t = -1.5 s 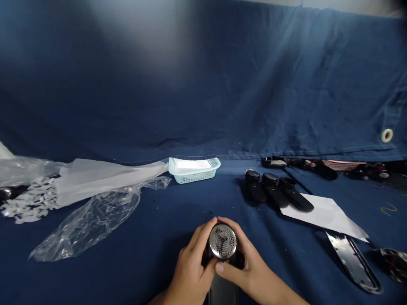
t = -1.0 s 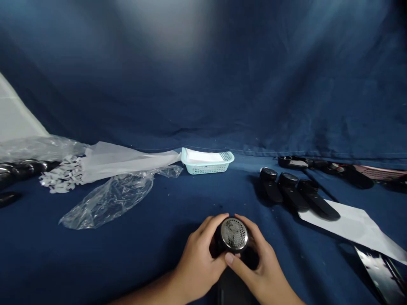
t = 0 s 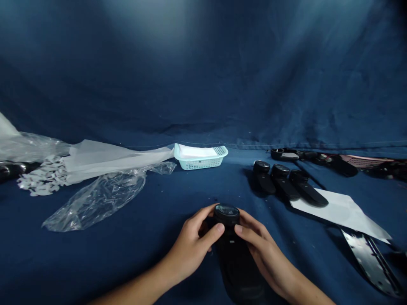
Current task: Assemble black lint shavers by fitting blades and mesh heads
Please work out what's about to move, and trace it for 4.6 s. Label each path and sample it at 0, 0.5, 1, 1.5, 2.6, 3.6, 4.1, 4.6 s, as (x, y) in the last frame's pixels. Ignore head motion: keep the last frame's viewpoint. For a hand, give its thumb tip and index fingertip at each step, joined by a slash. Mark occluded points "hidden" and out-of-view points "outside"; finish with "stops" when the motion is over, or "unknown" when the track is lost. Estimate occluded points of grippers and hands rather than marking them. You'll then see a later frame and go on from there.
black lint shaver with mesh head: (234, 252) (229, 250) (232, 246) (243, 250) (256, 248) (211, 239) (211, 240) (212, 243)
left hand: (223, 226)/(222, 206) (218, 223)/(221, 207) (215, 222)/(221, 209) (215, 220)/(221, 212) (219, 220)/(220, 224) (219, 221)/(227, 212) (217, 221)/(229, 222) (222, 227)/(231, 222)

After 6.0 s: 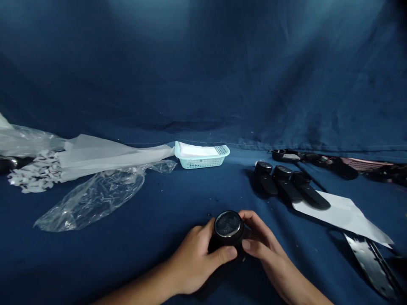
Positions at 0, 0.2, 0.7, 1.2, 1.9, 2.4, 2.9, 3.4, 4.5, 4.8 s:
left hand: (239, 250)/(238, 226) (236, 245)/(237, 228) (230, 234)/(235, 217) (226, 229)/(236, 229) (234, 248)/(238, 227) (240, 257)/(242, 226) (241, 256)/(241, 225) (227, 233)/(234, 224) (226, 235)/(234, 222) (240, 257)/(242, 224)
right hand: (242, 240)/(240, 225) (241, 240)/(237, 222) (240, 238)/(232, 216) (240, 238)/(232, 214) (243, 236)/(236, 225) (243, 231)/(240, 226) (240, 240)/(238, 229) (238, 238)/(230, 218) (241, 237)/(232, 217) (241, 234)/(239, 231)

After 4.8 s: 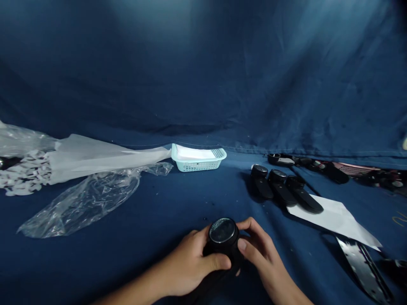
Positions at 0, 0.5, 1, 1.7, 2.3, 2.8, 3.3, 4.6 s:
left hand: (236, 263)/(238, 229) (236, 260)/(238, 232) (225, 243)/(232, 225) (233, 256)/(237, 231) (237, 261)/(237, 228) (234, 254)/(234, 226) (222, 240)/(231, 227) (237, 258)/(238, 234)
right hand: (238, 239)/(235, 236) (231, 250)/(232, 233) (235, 247)/(228, 225) (239, 237)/(233, 230) (238, 243)/(237, 232) (236, 240)/(234, 231) (235, 248)/(229, 224) (239, 237)/(235, 229)

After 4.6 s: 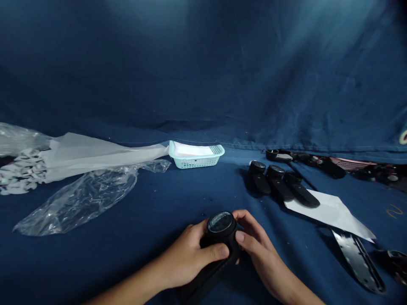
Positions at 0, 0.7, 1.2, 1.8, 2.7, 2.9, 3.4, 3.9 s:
black lint shaver with mesh head: (213, 256) (207, 251) (208, 253) (215, 256) (209, 262) (211, 264) (208, 262) (208, 262)
left hand: (233, 252)/(235, 229) (222, 231)/(229, 223) (224, 240)/(232, 226) (235, 251)/(235, 228) (228, 259)/(234, 234) (232, 262)/(235, 233) (223, 258)/(230, 225) (224, 257)/(229, 234)
right hand: (235, 232)/(232, 224) (233, 239)/(226, 215) (236, 237)/(229, 223) (238, 237)/(232, 226) (238, 242)/(234, 231) (237, 243)/(234, 229) (231, 264)/(231, 227) (238, 252)/(233, 229)

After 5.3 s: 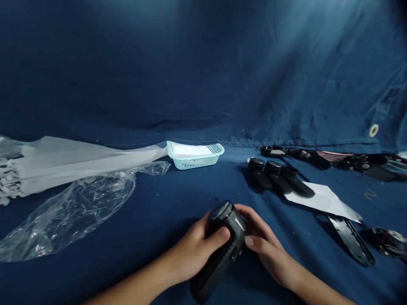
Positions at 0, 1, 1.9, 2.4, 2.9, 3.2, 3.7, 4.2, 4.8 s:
black lint shaver with mesh head: (219, 250) (230, 232) (238, 233) (237, 233) (237, 232) (237, 232) (239, 233) (223, 256) (202, 241)
left hand: (230, 227)/(232, 215) (226, 223)/(225, 198) (221, 224)/(217, 195) (224, 225)/(217, 198) (221, 222)/(216, 197) (221, 222)/(215, 197) (222, 224)/(216, 197) (205, 243)/(201, 203) (183, 234)/(181, 197)
right hand: (244, 236)/(234, 209) (243, 246)/(234, 199) (242, 233)/(235, 200) (240, 222)/(230, 198) (247, 244)/(232, 198) (247, 243)/(232, 197) (249, 243)/(231, 198) (238, 274)/(223, 215) (215, 251)/(201, 199)

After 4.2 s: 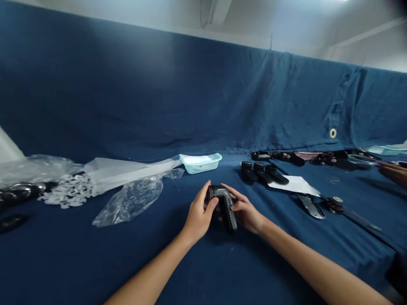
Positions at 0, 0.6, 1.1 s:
black lint shaver with mesh head: (225, 204) (213, 198) (216, 204)
left hand: (215, 197)/(211, 182) (204, 193)/(200, 178) (204, 202)/(201, 187)
right hand: (232, 209)/(223, 186) (220, 201)/(211, 179) (220, 197)/(211, 185)

